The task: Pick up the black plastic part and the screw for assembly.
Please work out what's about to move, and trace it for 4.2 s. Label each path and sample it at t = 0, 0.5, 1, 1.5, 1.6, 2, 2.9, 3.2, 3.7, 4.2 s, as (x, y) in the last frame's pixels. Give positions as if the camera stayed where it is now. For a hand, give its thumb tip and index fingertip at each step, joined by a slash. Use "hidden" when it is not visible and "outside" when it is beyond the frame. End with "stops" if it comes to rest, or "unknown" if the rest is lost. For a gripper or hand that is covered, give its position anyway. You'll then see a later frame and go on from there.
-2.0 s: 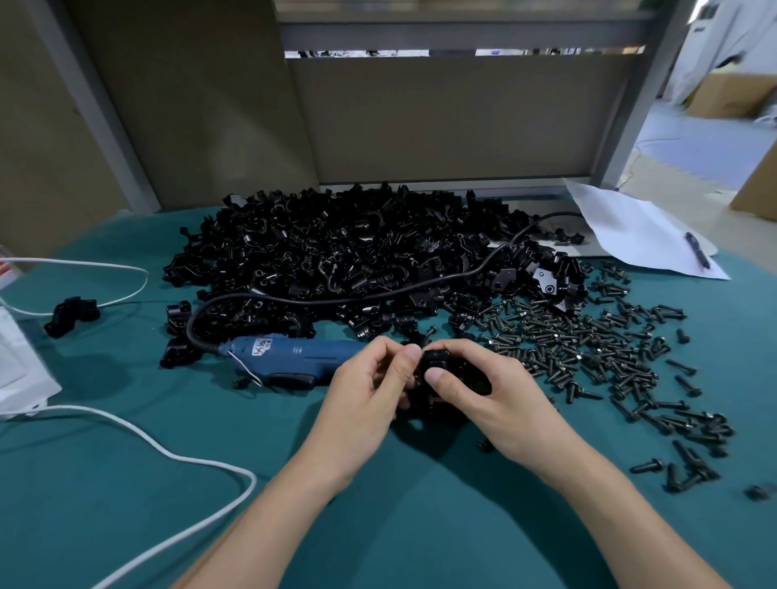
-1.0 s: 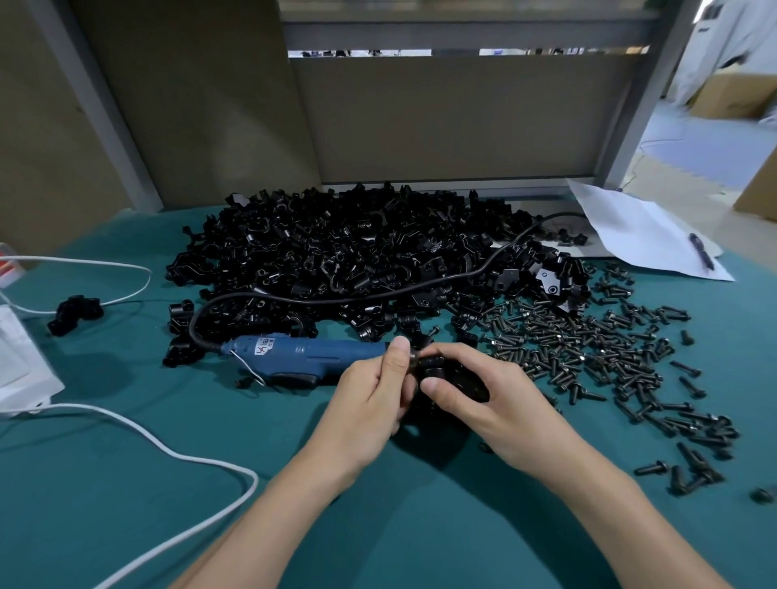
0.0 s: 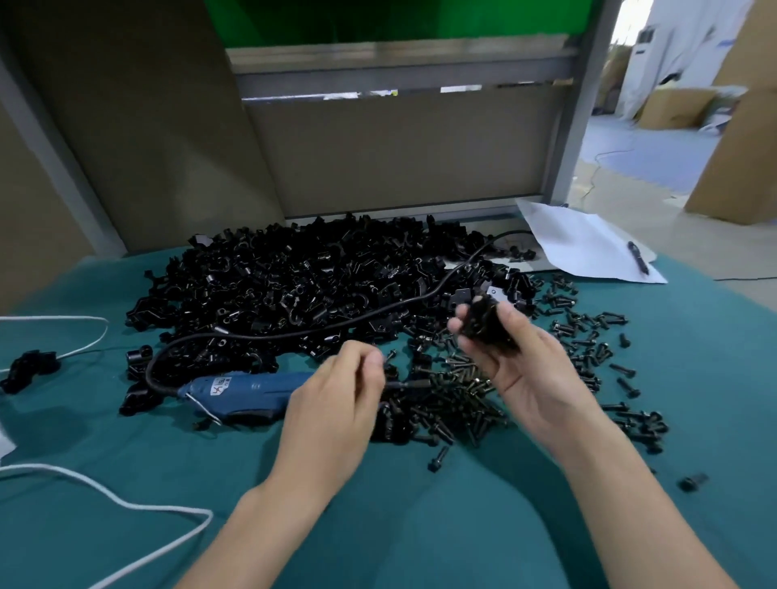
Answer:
black plastic clamp part: (487, 322) (539, 321) (429, 368) (421, 371) (419, 372) (421, 370) (428, 372) (429, 374) (430, 375) (425, 380)
dark metal screw: hidden hidden (426, 340) (416, 346) (413, 348) (417, 346) (425, 347) (419, 355) (424, 351) hidden
left hand: (375, 356)/(382, 371) (490, 362)/(475, 358) (386, 367)/(399, 359) (402, 377)/(407, 368) (405, 373)/(404, 380) (406, 373)/(406, 364) (408, 382)/(414, 381) (408, 377)/(411, 387) (419, 394)/(412, 375) (413, 383)/(407, 396)
right hand: (502, 306)/(469, 306) (549, 303)/(524, 304) (434, 341)/(407, 349) (419, 346)/(400, 349) (417, 351)/(398, 348) (420, 343)/(399, 346) (427, 351)/(407, 345) (420, 357)/(404, 350) (423, 352)/(405, 357) (420, 359)/(403, 351)

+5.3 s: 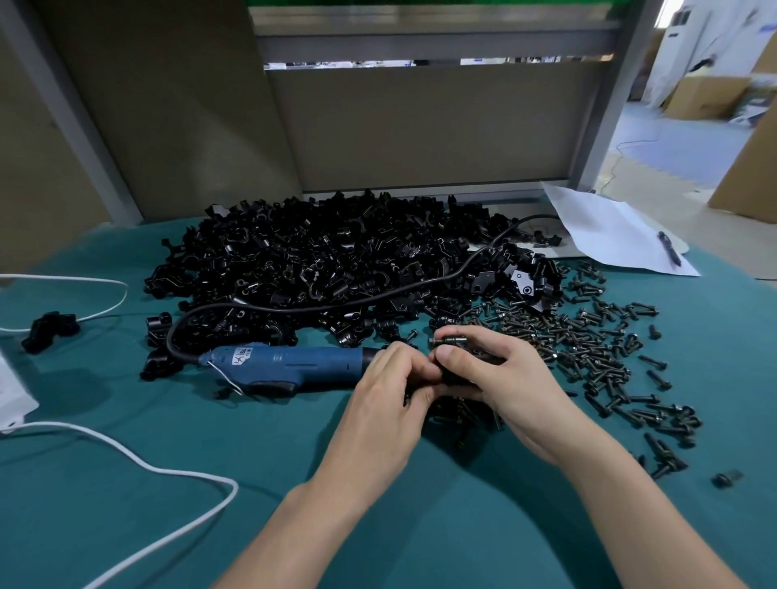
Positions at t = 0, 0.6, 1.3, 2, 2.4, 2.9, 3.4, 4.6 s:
black plastic clamp part: (463, 362) (458, 363) (459, 367) (469, 354) (467, 357) (460, 365) (486, 340) (455, 350)
left hand: (432, 385)/(434, 382) (440, 370)/(440, 369) (447, 372)/(431, 385) (441, 367)/(440, 374) (435, 379)/(432, 382) (444, 385)/(442, 375) (434, 361)/(432, 357) (429, 359)/(417, 348)
right hand: (441, 347)/(430, 331) (450, 338)/(433, 330) (441, 346)/(431, 339) (437, 352)/(435, 331) (436, 351)/(431, 335) (453, 342)/(437, 334) (483, 315)/(464, 316) (453, 317)/(418, 339)

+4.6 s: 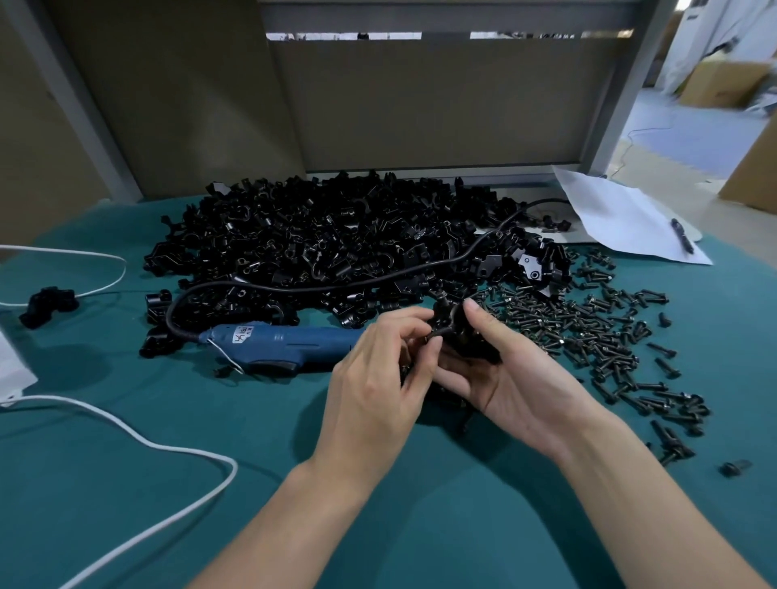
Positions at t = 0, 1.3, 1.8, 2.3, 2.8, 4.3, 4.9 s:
black plastic clamp part: (461, 332) (461, 322) (448, 318) (452, 322) (464, 326) (456, 354) (461, 352)
dark metal screw: hidden hidden hidden (457, 297) (469, 299) (452, 325) (459, 326)
left hand: (435, 340)/(423, 329) (427, 337)/(421, 324) (428, 338)/(421, 327) (428, 344)/(423, 336) (427, 338)/(433, 328) (440, 341)/(424, 365) (439, 343)/(435, 349)
right hand: (460, 298)/(424, 319) (478, 297)/(426, 294) (462, 295)/(429, 287) (454, 304)/(437, 285) (463, 304)/(446, 298) (443, 331)/(427, 331) (445, 332)/(431, 333)

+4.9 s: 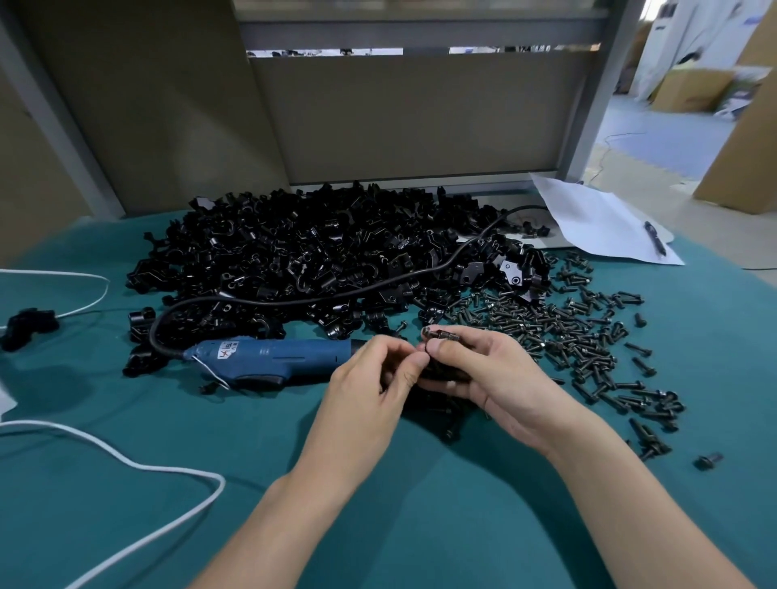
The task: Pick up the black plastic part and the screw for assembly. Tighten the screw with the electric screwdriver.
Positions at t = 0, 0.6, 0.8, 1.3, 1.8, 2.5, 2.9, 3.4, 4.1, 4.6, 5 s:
black plastic clamp part: (443, 359) (455, 359) (455, 355) (454, 358) (449, 360) (447, 364) (449, 360) (456, 346) (472, 338) (468, 344) (459, 346)
blue electric screwdriver: (282, 361) (282, 361) (282, 361) (282, 361) (282, 361) (282, 361) (282, 361) (282, 361) (300, 330) (294, 322) (294, 325)
dark metal screw: (441, 334) (442, 342) (444, 338) (433, 350) (434, 347) (440, 343) (435, 345) (455, 320) (479, 318) (470, 324) (457, 330)
dark metal screw: hidden hidden hidden hidden hidden hidden hidden (426, 356) (449, 344) (444, 353) (441, 362)
left hand: (422, 352)/(419, 357) (423, 383)/(424, 384) (435, 377)/(431, 371) (426, 373)/(421, 388) (415, 390)/(415, 392) (429, 373)/(420, 379) (426, 380)/(420, 383) (348, 344)/(318, 330) (323, 302)/(299, 320) (296, 282)/(302, 297) (312, 289)/(307, 301)
right hand: (427, 340)/(413, 341) (423, 356)/(418, 340) (425, 350)/(421, 335) (420, 370)/(414, 343) (417, 363)/(412, 350) (418, 352)/(415, 349) (418, 357)/(414, 344) (450, 329)/(435, 324) (457, 318)/(456, 310) (448, 327)/(446, 318) (437, 337)/(434, 328)

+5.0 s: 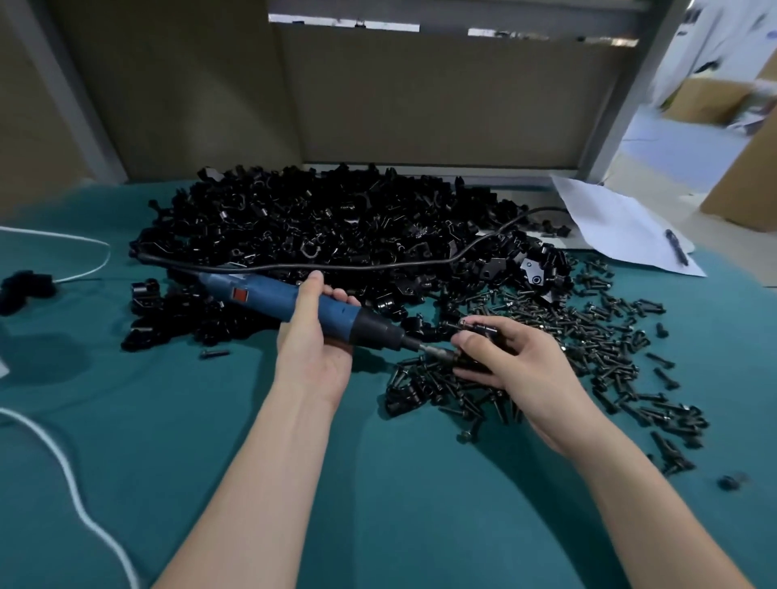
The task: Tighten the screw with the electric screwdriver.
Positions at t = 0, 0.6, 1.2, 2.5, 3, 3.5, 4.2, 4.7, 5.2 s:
black plastic clamp part: (482, 345) (483, 344) (476, 350) (475, 352) (477, 351) (481, 339) (471, 353) (503, 342) (483, 334)
blue electric screwdriver: (310, 310) (309, 310) (306, 306) (310, 301) (311, 301) (314, 307) (306, 289) (272, 267) (303, 231)
dark metal screw: (481, 328) (480, 326) (477, 330) (480, 333) (481, 331) (463, 322) hidden hidden (478, 317)
left hand: (329, 273)/(323, 285) (330, 274)/(324, 286) (332, 276)/(324, 285) (339, 273)/(332, 280) (341, 273)/(334, 281) (340, 279)/(329, 286) (328, 256)/(331, 270) (282, 231)/(282, 248) (305, 173)/(311, 197)
right hand: (459, 333)/(456, 323) (459, 328)/(458, 317) (461, 331)/(454, 320) (466, 332)/(454, 327) (464, 331)/(453, 327) (448, 336)/(449, 320) (464, 324)/(448, 341) (500, 301)/(473, 315) (456, 322)/(455, 311)

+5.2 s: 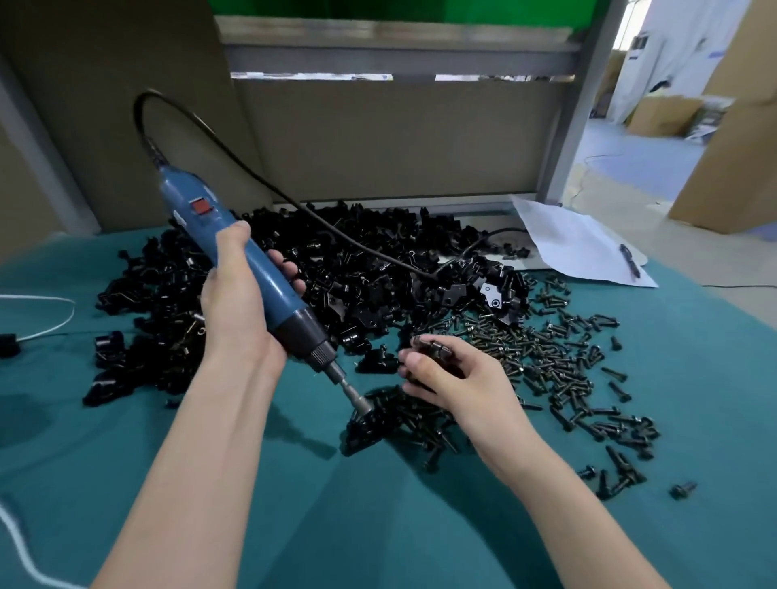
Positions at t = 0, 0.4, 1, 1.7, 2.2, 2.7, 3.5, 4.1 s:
blue electric screwdriver: (253, 279) (261, 317) (278, 353) stops
left hand: (253, 225)/(262, 245) (276, 277)/(266, 293) (422, 334)/(421, 340) (427, 338)/(420, 349) (418, 332)/(414, 368) (420, 342)/(418, 345) (428, 340)/(424, 347) (302, 335)/(255, 346)
right hand: (408, 353)/(409, 343) (400, 364)/(403, 348) (414, 351)/(417, 335) (403, 366)/(425, 346) (404, 375)/(425, 354) (398, 375)/(420, 356) (404, 373)/(413, 347) (400, 377)/(407, 358)

